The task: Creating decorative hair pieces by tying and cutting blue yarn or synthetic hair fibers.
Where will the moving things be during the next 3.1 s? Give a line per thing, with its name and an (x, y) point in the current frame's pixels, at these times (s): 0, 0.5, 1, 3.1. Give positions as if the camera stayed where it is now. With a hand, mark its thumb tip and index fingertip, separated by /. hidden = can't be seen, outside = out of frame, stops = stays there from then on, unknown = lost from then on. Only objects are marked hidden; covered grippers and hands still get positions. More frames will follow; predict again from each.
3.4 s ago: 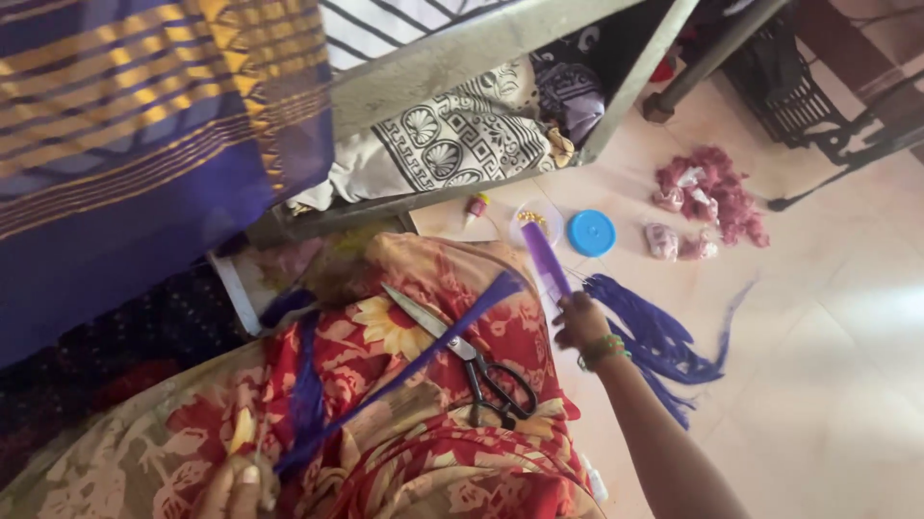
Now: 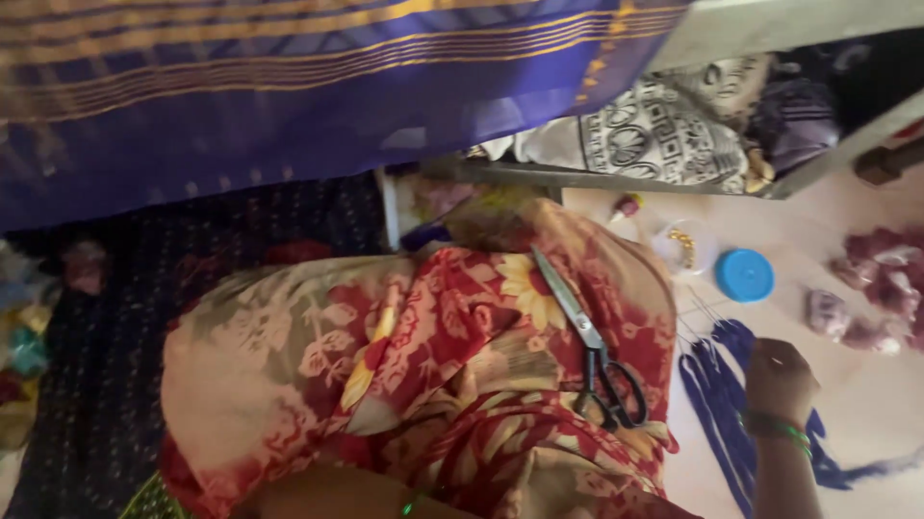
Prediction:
long blue thread bundle: (748, 360) hidden hidden (774, 416)
right hand: (759, 344)/(756, 344) (628, 261)/(624, 243) (446, 250)/(436, 245) unknown

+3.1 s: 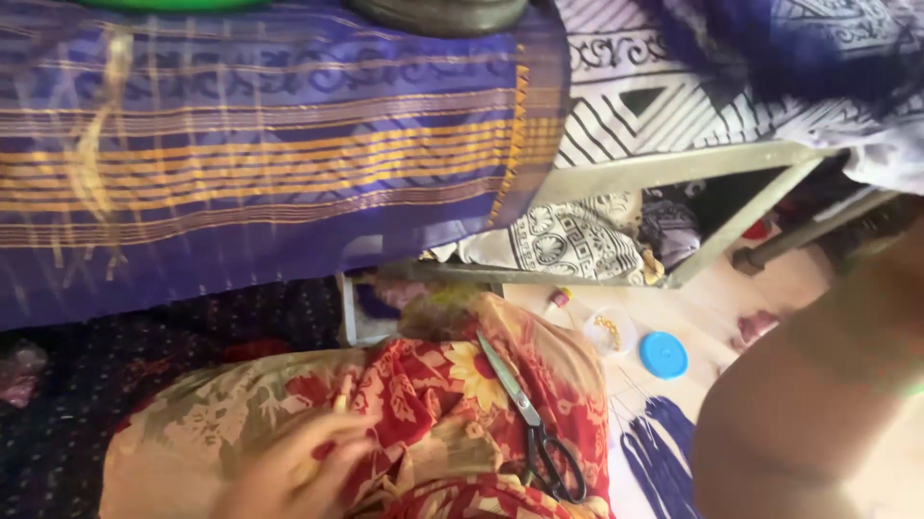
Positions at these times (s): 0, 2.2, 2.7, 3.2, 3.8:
fluffy blue fiber wad: hidden (369, 382) (385, 397) (434, 399) (435, 405)
left hand: (357, 448)/(363, 423) (361, 380)/(364, 370) (350, 377)/(335, 363) (409, 412)/(409, 377) (380, 405)/(399, 392)

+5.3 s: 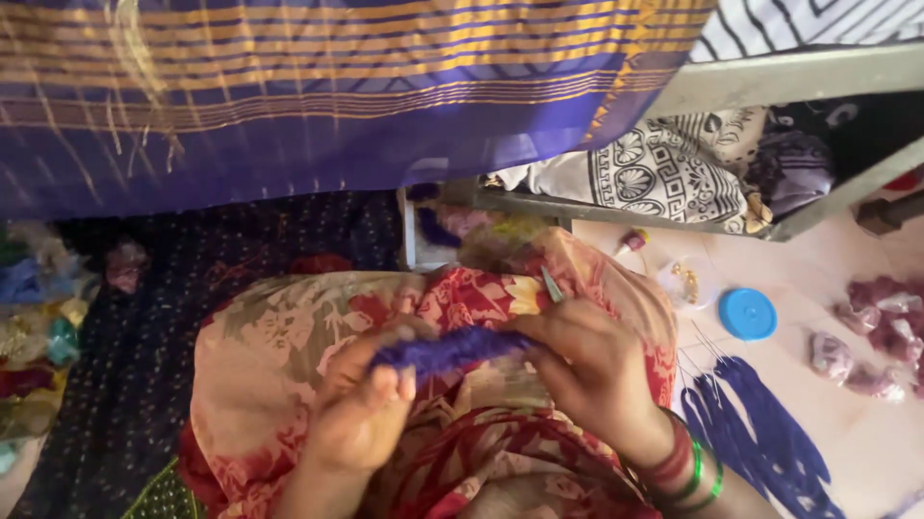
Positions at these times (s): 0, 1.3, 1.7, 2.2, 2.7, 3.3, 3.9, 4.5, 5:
fluffy blue fiber wad: (450, 350) (538, 327) (502, 333) (521, 333) (517, 350) (515, 365) (507, 351) (494, 365) (503, 370)
left hand: (378, 377)/(406, 340) (500, 364)/(497, 332) (502, 367)/(505, 331) (512, 375)/(502, 336) (501, 377)/(481, 341) (467, 351)/(483, 347) (492, 370)/(491, 361) (455, 347)/(473, 324) (461, 345)/(483, 344)
right hand: (525, 352)/(515, 326) (556, 336)/(578, 302) (591, 311)/(603, 286) (535, 357)/(537, 341) (569, 315)/(559, 274) (578, 319)/(577, 292) (602, 298)/(602, 276) (555, 347)/(554, 339) (581, 322)/(581, 302)

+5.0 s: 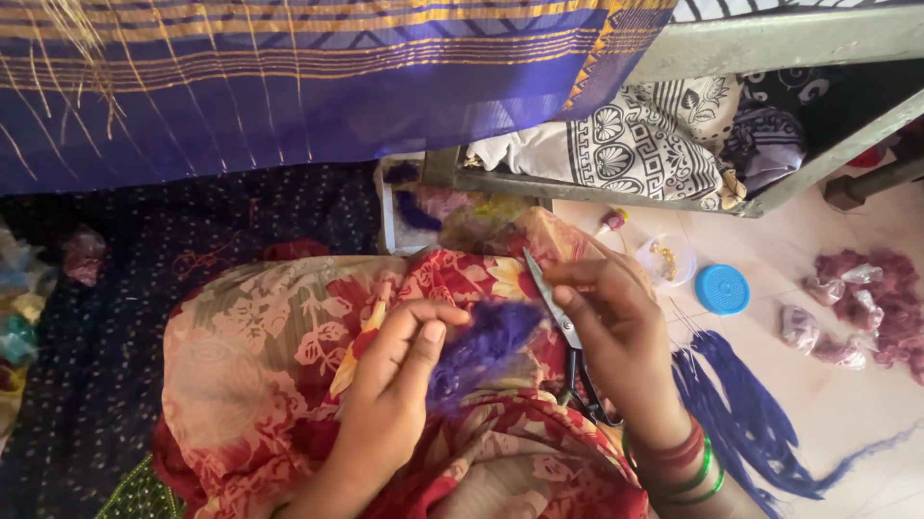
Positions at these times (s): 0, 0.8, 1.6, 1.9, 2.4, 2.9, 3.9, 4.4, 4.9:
fluffy blue fiber wad: (481, 349) (497, 356) (478, 344) (474, 344) (490, 352) (517, 335) (510, 327) (499, 348) (516, 333)
left hand: (436, 326)/(459, 324) (424, 357)/(438, 331) (441, 339)/(451, 322) (457, 352)/(467, 315) (433, 376)/(443, 289) (469, 353)/(478, 332) (433, 336)/(452, 331) (457, 352)/(493, 304) (440, 355)/(469, 342)
right hand: (558, 296)/(557, 276) (559, 310)/(548, 314) (620, 270)/(631, 257) (491, 361)/(482, 325) (512, 348)/(512, 333) (531, 353)/(530, 317) (553, 329)/(534, 301) (548, 343)/(530, 293) (566, 306)/(562, 301)

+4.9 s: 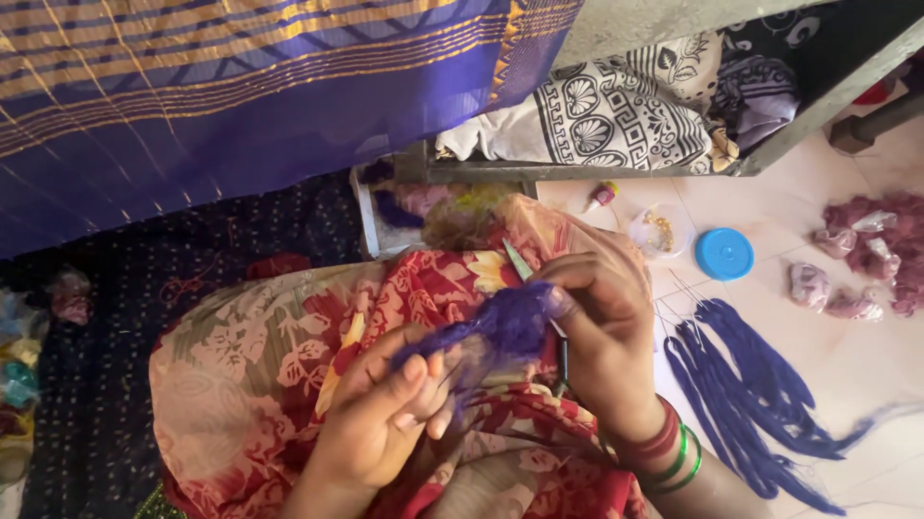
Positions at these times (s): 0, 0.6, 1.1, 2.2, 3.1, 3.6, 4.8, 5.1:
fluffy blue fiber wad: (491, 332) (484, 342) (414, 347) (486, 320) (459, 318) (439, 330) (436, 332) (441, 320)
left hand: (413, 363)/(445, 345) (403, 372)/(419, 386) (314, 342)/(336, 348) (463, 335)/(446, 325) (472, 353)/(440, 289) (366, 320)/(358, 313) (383, 332)/(378, 328) (373, 328)/(366, 321)
right hand: (540, 299)/(535, 294) (576, 259)/(549, 256) (523, 346)/(517, 340) (525, 346)/(511, 344) (491, 341)/(492, 293) (510, 350)/(517, 349) (570, 304)/(564, 325) (650, 269)/(631, 294)

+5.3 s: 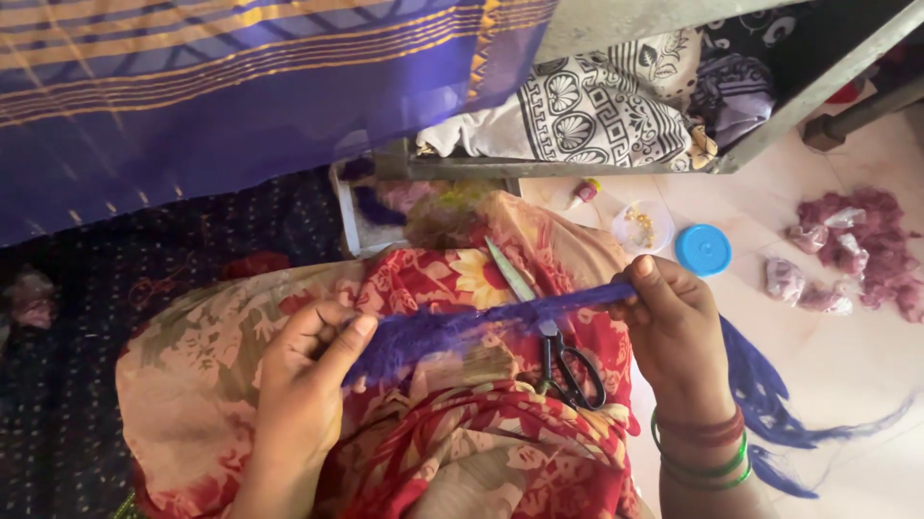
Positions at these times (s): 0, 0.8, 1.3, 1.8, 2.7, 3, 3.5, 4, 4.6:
fluffy blue fiber wad: (448, 330) (477, 338) (487, 333) (471, 348) (461, 322) (451, 352) (469, 336) (492, 324) (457, 342)
left hand: (363, 322)/(357, 327) (383, 313)/(389, 276) (456, 347)/(444, 329) (425, 332)/(419, 324) (423, 342)/(416, 333) (430, 343)/(425, 314) (428, 338)/(441, 333) (440, 360)/(422, 355) (461, 340)/(460, 354)
right hand: (647, 263)/(631, 294) (488, 345)/(474, 342) (509, 319)/(484, 314) (496, 336)/(490, 326) (541, 286)/(558, 264) (472, 345)/(465, 317) (548, 272)/(551, 261) (529, 292)/(518, 293) (590, 305)/(579, 281)

